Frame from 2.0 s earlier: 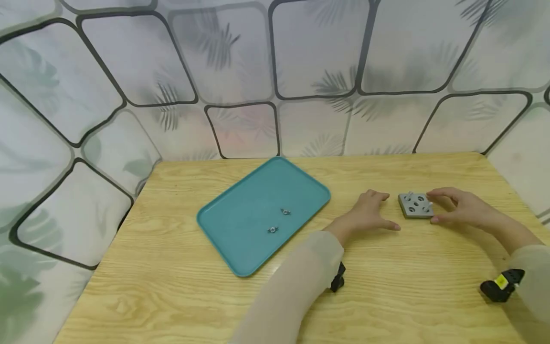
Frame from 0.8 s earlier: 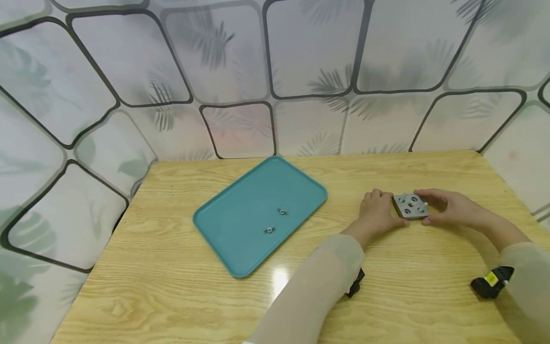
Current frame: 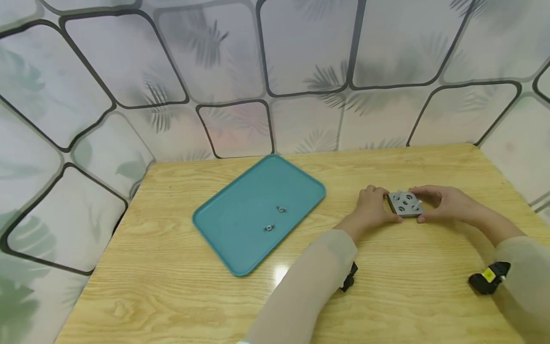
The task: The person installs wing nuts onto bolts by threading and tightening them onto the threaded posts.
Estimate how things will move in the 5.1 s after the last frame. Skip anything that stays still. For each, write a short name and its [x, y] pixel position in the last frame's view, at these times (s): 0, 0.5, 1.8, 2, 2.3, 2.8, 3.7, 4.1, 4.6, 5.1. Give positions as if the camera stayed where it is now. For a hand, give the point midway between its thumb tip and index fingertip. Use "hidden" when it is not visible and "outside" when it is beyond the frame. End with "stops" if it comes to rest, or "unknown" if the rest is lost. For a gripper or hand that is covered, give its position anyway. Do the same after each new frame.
square metal block with threaded posts: [405, 204] [401, 205] [387, 214] [385, 215] [381, 219] [372, 223] [356, 233] [349, 236] [338, 238] [334, 242]
left hand: [395, 205] [392, 207] [377, 219] [374, 219] [369, 224] [361, 229] [345, 239] [337, 242] [327, 245] [323, 248]
right hand: [412, 205] [409, 206] [394, 215] [393, 216] [388, 220] [380, 226] [364, 236] [358, 240] [349, 242] [343, 245]

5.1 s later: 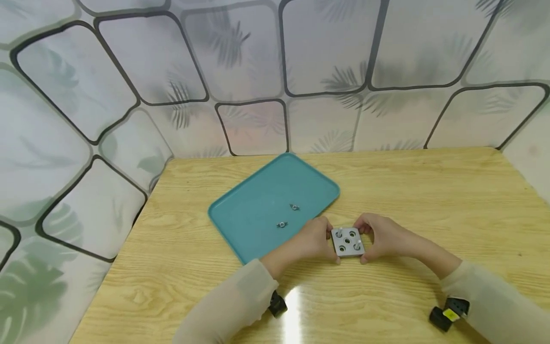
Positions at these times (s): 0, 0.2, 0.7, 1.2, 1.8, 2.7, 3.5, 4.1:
left hand: [336, 248] [335, 248] [335, 248] [332, 245] [320, 244] [276, 224] [281, 227] [284, 227]

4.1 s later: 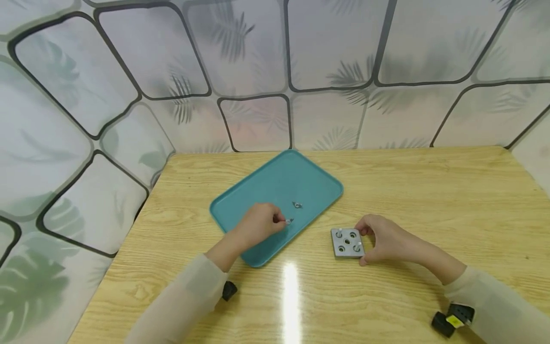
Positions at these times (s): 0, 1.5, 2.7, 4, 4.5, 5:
small metal wing nut: [288, 221] [356, 241] stops
left hand: [286, 225] [350, 246] [358, 236] [351, 240] [351, 244] [357, 247]

